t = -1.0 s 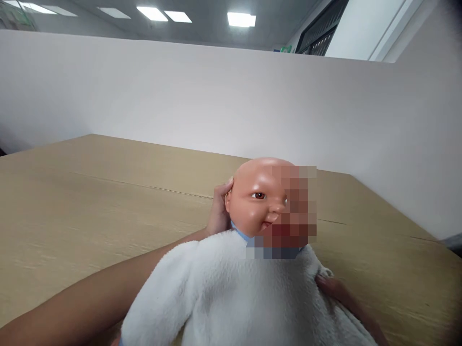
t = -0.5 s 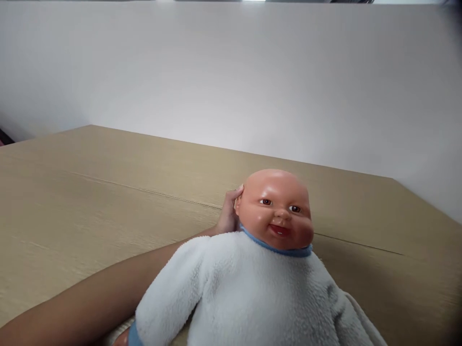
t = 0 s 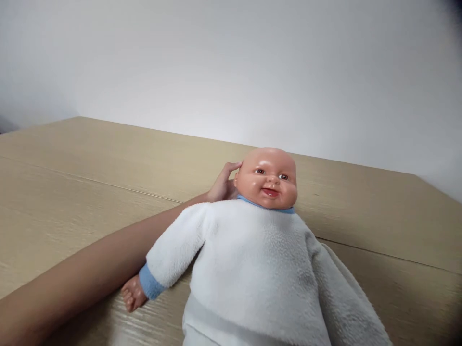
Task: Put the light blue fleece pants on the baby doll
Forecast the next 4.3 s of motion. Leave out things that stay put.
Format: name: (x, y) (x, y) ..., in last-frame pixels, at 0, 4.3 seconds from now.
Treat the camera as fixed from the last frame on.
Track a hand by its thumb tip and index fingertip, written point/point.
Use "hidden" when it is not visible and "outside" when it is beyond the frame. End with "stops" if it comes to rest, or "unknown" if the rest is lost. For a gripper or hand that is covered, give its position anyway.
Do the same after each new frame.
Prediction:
baby doll in white top: (256, 279) (243, 244)

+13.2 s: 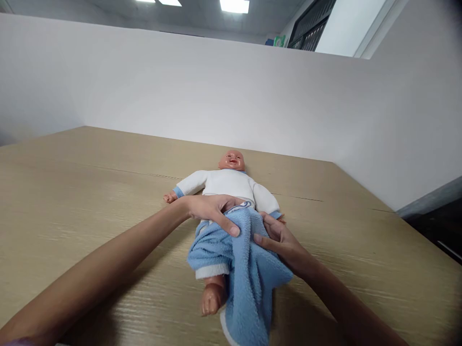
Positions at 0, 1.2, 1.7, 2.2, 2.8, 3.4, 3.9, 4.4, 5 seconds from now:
light blue fleece pants: (238, 258) (241, 270) (249, 270) (249, 273) (239, 253) (242, 261) (240, 276) (240, 297) (240, 279)
left hand: (238, 238)/(249, 223) (249, 243)/(246, 237) (238, 265)/(250, 262) (226, 290)/(251, 272) (234, 262)/(254, 247) (233, 285)/(256, 267) (242, 269)/(248, 252) (233, 296)/(247, 246) (237, 280)/(251, 246)
right hand: (254, 236)/(248, 223) (269, 277)/(264, 271) (283, 277)/(268, 277) (280, 278)/(254, 275) (287, 247)/(275, 258) (262, 269)/(254, 239) (252, 282)/(251, 259) (257, 318)/(264, 286) unknown

